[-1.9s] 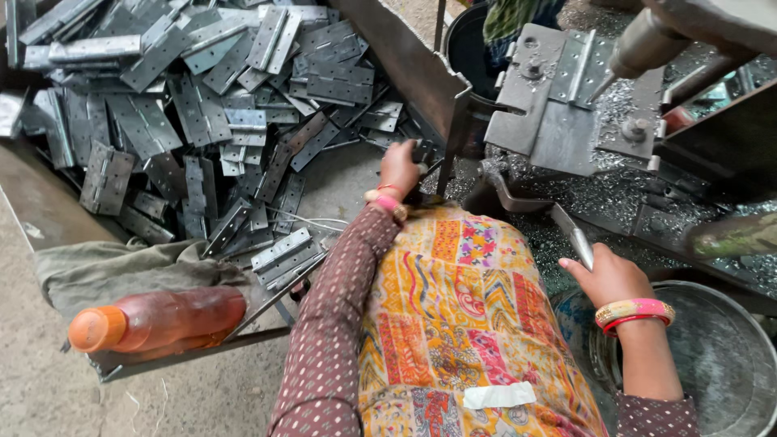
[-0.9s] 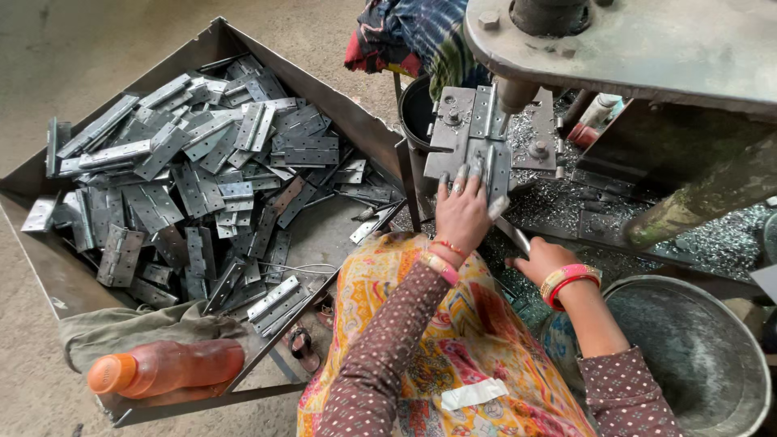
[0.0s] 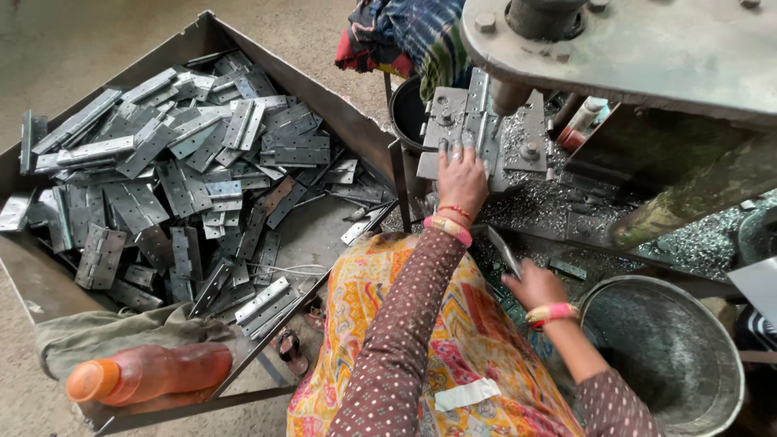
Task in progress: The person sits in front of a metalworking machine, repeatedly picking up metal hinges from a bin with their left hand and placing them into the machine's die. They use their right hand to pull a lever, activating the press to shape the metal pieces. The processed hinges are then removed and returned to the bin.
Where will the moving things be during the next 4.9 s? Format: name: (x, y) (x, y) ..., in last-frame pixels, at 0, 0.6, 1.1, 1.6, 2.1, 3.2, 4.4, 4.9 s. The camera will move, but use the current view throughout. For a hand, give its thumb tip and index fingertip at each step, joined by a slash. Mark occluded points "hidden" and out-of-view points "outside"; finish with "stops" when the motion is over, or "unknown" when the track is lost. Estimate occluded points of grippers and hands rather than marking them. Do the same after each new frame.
metal press lever: (499, 245) (497, 247) (497, 235) (497, 227) (499, 242) (505, 229) (499, 247) (496, 239)
steel butt hinge: (481, 138) (479, 132) (480, 125) (481, 119) (481, 115) (479, 158) (480, 150) (475, 154)
left hand: (478, 162)/(473, 155) (475, 168)/(472, 157) (474, 161)/(474, 159) (471, 153)/(470, 148) (473, 146)/(472, 147) (484, 178)/(452, 153) (478, 177)/(474, 166) (471, 184)/(469, 176)
right hand: (502, 273)/(523, 271) (502, 275)/(520, 271) (496, 266)/(519, 260) (502, 260)/(523, 255) (500, 272)/(522, 269) (503, 262)/(527, 258) (500, 269)/(521, 269) (499, 266)/(520, 262)

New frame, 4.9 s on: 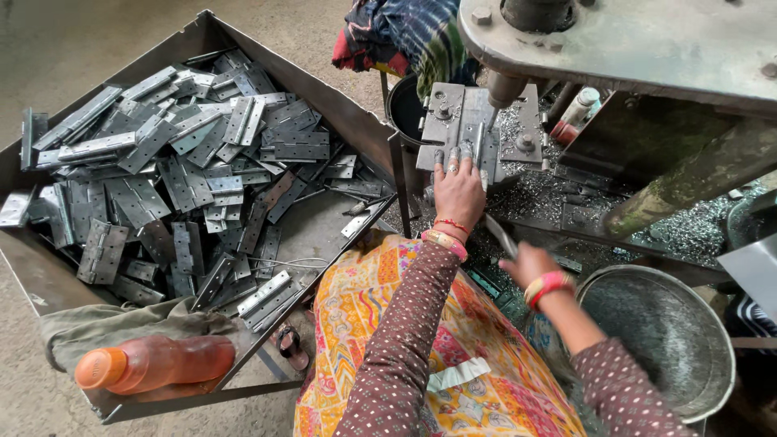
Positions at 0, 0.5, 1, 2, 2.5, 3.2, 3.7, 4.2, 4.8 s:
metal press lever: (498, 233) (500, 226) (502, 220) (502, 234) (501, 240) (521, 225) (526, 224) (502, 228) (501, 228)
steel butt hinge: (478, 147) (479, 142) (482, 133) (485, 117) (480, 100) stops
steel butt hinge: hidden hidden hidden hidden hidden hidden (309, 139) (412, 139) (481, 156)
left hand: (474, 177)/(472, 169) (476, 172)/(472, 168) (476, 165)/(473, 159) (479, 159)/(477, 156) (477, 160)/(476, 160) (314, 144)/(314, 124) (336, 150)/(334, 147) (404, 126)/(394, 102) (479, 176)/(475, 159)
right hand: (500, 259)/(521, 256) (501, 259)/(524, 254) (506, 254)/(530, 246) (502, 266)/(525, 258) (505, 271)/(524, 268) (529, 262)/(553, 266) (528, 257)/(550, 261) (505, 257)/(530, 258) (502, 260)/(528, 254)

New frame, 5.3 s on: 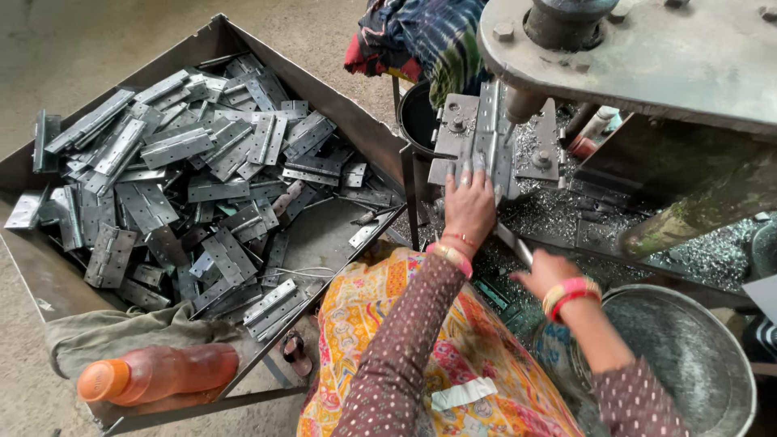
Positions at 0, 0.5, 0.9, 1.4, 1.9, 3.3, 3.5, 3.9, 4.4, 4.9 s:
metal press lever: (510, 239) (510, 251) (507, 257) (504, 260) (513, 242) (505, 264) (505, 254) (502, 262) (507, 253) (501, 258)
steel butt hinge: (492, 159) (491, 147) (494, 132) (493, 118) (495, 187) (489, 161) (488, 156) (487, 149) (492, 134) (487, 129)
left hand: (489, 191)/(483, 178) (484, 183)/(481, 172) (490, 175)/(488, 172) (486, 151)/(483, 142) (493, 218)/(489, 201) (481, 190)/(479, 177) (478, 186)/(478, 175) (479, 182)/(476, 175) (485, 168)/(483, 156) (484, 172)/(482, 165)
right hand: (513, 275)/(539, 267) (509, 287)/(534, 279) (509, 290)/(528, 288) (507, 285)/(526, 281) (532, 238)/(551, 234) (500, 291)/(523, 279) (503, 287)/(526, 275) (503, 294)/(520, 289) (504, 280)/(525, 279) (503, 283)/(523, 280)

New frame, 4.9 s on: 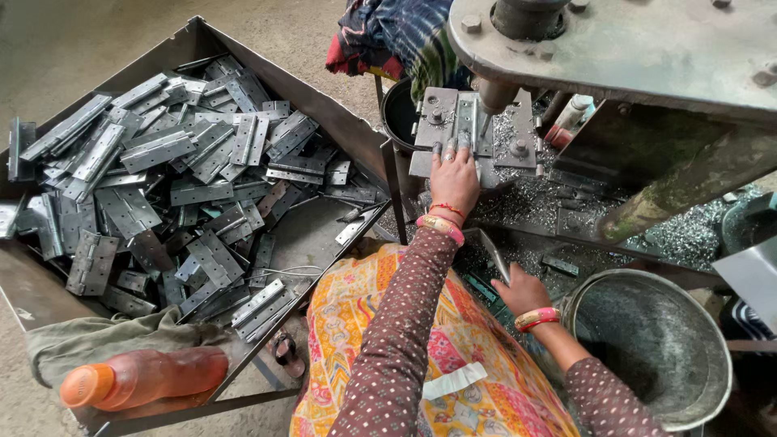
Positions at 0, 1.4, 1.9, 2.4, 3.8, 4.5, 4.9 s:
metal press lever: (492, 252) (502, 242) (510, 233) (507, 230) (498, 240) (495, 254) (497, 242)
steel butt hinge: (474, 125) (471, 108) (471, 108) (471, 108) (476, 96) hidden hidden
steel butt hinge: (236, 223) hidden (208, 211) (294, 169) (473, 141) (475, 130) (478, 118)
left hand: (472, 167)/(470, 161) (459, 164)/(460, 154) (257, 210)/(217, 199) (311, 186)/(307, 164) (473, 169)/(467, 155) (476, 167)/(471, 158) (475, 150)/(473, 144)
right hand: (494, 277)/(513, 273) (503, 272)/(526, 273) (519, 269)/(544, 270) (512, 263)/(537, 262) (499, 271)/(523, 266) (498, 283)/(517, 281) (497, 276)/(522, 273)

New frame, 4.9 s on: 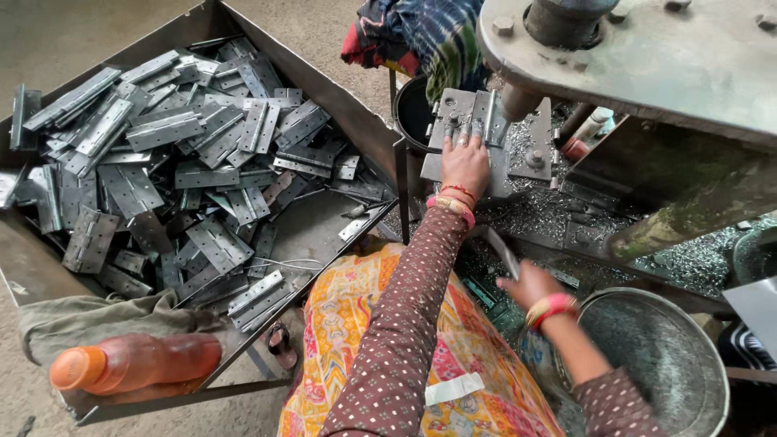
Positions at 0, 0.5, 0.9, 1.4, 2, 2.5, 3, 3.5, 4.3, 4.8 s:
metal press lever: (499, 246) (504, 240) (504, 240) (522, 249) (508, 246) (511, 251) (495, 248) (495, 267) (500, 238) (499, 245)
steel butt hinge: (489, 119) (488, 131) (490, 129) (497, 202) (470, 146) (481, 167) (482, 152) (483, 162) (486, 139) (489, 131)
left hand: (483, 152)/(481, 145) (491, 195)/(485, 178) (495, 166)/(479, 162) (496, 220)/(494, 202) (465, 167)/(460, 163) (487, 196)/(473, 174) (476, 188)/(475, 180) (473, 187)/(472, 176) (480, 175)/(477, 163) (482, 171)/(480, 161)
right hand: (497, 281)/(522, 279) (523, 238)/(545, 235) (525, 237)/(544, 234) (535, 231)/(554, 229) (544, 235)/(561, 230) (538, 236)/(553, 235) (490, 281)/(513, 266) (495, 293)/(513, 291) (501, 275)/(527, 268) (498, 279)/(524, 271)

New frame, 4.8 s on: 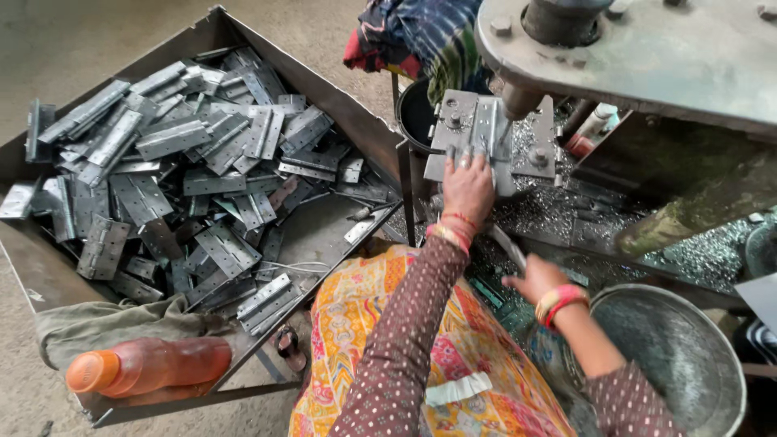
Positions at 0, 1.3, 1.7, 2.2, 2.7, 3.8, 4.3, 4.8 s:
metal press lever: (505, 243) (520, 231) (514, 242) (514, 242) (507, 250) (500, 250) (503, 240) (507, 234)
steel butt hinge: (492, 127) hidden (496, 112) (496, 112) (494, 99) (488, 85) hidden hidden
steel butt hinge: (227, 248) (178, 252) (300, 177) (461, 180) (488, 157) (480, 136) (484, 125) (488, 114)
left hand: (486, 168)/(484, 158) (229, 240)/(213, 243) (316, 196)/(307, 190) (489, 198)/(465, 171) (484, 183)/(482, 171) (482, 163)/(476, 152) (487, 157)/(483, 154) (484, 150)/(482, 144)
right hand: (505, 277)/(530, 268) (529, 273)/(555, 276) (513, 273)/(540, 273) (510, 278)/(538, 272) (507, 276)/(531, 276) (499, 282)/(521, 281) (502, 275)/(528, 272) (508, 272)/(535, 270)

